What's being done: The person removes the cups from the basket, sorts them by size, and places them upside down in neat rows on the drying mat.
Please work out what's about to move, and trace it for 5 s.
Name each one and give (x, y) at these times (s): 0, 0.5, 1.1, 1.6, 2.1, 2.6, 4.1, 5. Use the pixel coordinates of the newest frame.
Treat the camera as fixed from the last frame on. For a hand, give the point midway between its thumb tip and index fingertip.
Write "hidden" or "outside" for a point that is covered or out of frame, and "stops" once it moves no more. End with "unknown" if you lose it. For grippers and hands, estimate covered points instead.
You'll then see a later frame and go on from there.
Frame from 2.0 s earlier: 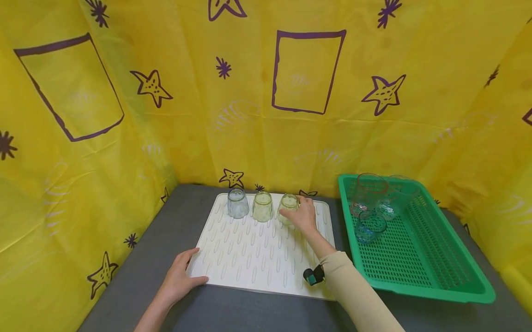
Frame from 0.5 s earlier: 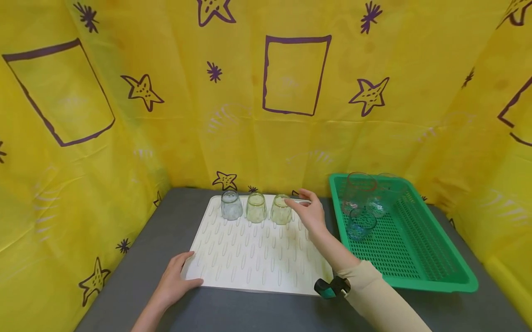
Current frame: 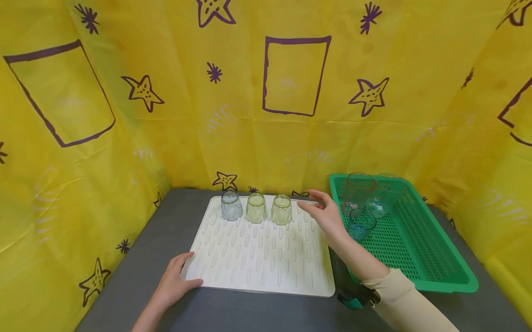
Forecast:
small blue glass: (361, 225) (361, 225) (361, 225) (361, 225) (360, 223) (361, 223) (368, 214) (374, 215)
right hand: (303, 198) (339, 200) (364, 208) (365, 218) (366, 221) (365, 222) (373, 212) (379, 210)

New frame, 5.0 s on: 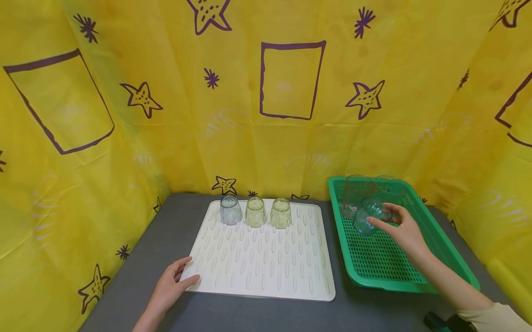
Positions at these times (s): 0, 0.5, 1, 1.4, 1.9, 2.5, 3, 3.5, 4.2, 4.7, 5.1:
small blue glass: (371, 217) (365, 221) (350, 226) (338, 230) (326, 238) (315, 245) (306, 251) (301, 256) (297, 260) (294, 257) (295, 255)
left hand: (190, 270) (191, 269) (196, 266) (210, 259) (235, 250) (264, 254) (284, 255) (292, 256) (293, 261) (287, 256) (285, 255)
right hand: (377, 212) (372, 214) (354, 220) (340, 226) (327, 232) (315, 241) (306, 247) (300, 253) (295, 258) stops

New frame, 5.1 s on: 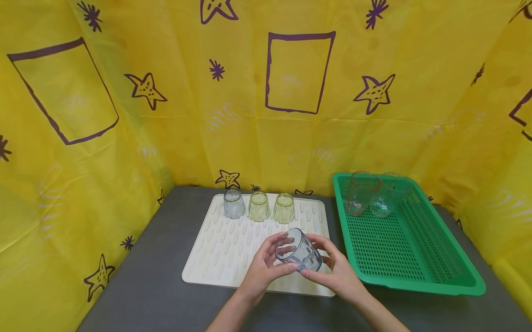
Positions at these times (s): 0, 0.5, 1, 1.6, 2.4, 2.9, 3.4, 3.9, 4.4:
small blue glass: (298, 252) (300, 253) (303, 258) (301, 265) (301, 262) (300, 255) (297, 256) (295, 253) (295, 245)
left hand: (288, 251) (289, 252) (285, 251) (287, 260) (286, 259) (283, 253) (280, 253) (246, 250) (204, 253)
right hand: (301, 254) (301, 256) (300, 259) (298, 267) (301, 260) (301, 257) (300, 257) (299, 250) (300, 242)

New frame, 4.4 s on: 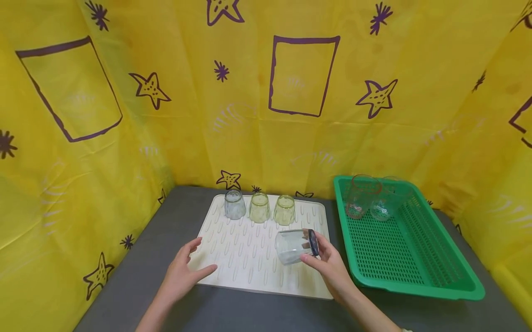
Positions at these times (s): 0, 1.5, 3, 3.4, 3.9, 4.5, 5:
small blue glass: (296, 246) (310, 219) (312, 213) stops
left hand: (205, 253) (191, 259) stops
right hand: (301, 244) (310, 218) (310, 210) stops

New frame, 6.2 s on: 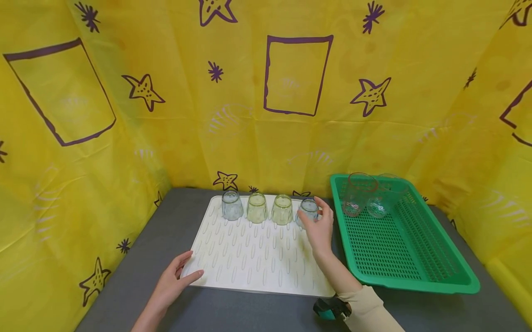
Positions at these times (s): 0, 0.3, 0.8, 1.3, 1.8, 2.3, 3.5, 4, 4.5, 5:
right hand: (305, 205) (308, 205) (323, 205) (349, 194) (370, 184) (384, 180) (400, 185) (397, 186) stops

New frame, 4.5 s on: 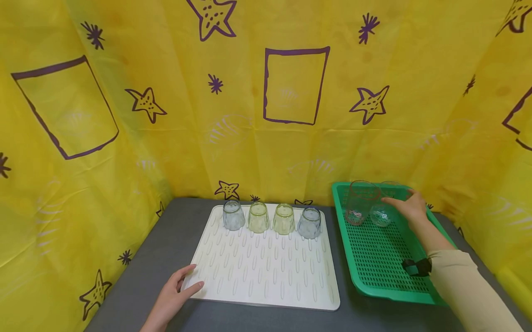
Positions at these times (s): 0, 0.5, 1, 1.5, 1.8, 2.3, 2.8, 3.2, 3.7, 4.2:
tall clear glass: (387, 204) (387, 205) (388, 206) (391, 208) (393, 210) (390, 208) (380, 208) (370, 214) (357, 221) (339, 233)
right hand: (398, 193) (397, 194) (399, 195) (404, 195) (407, 197) (404, 194) (393, 194) (384, 198) (365, 205) (344, 217)

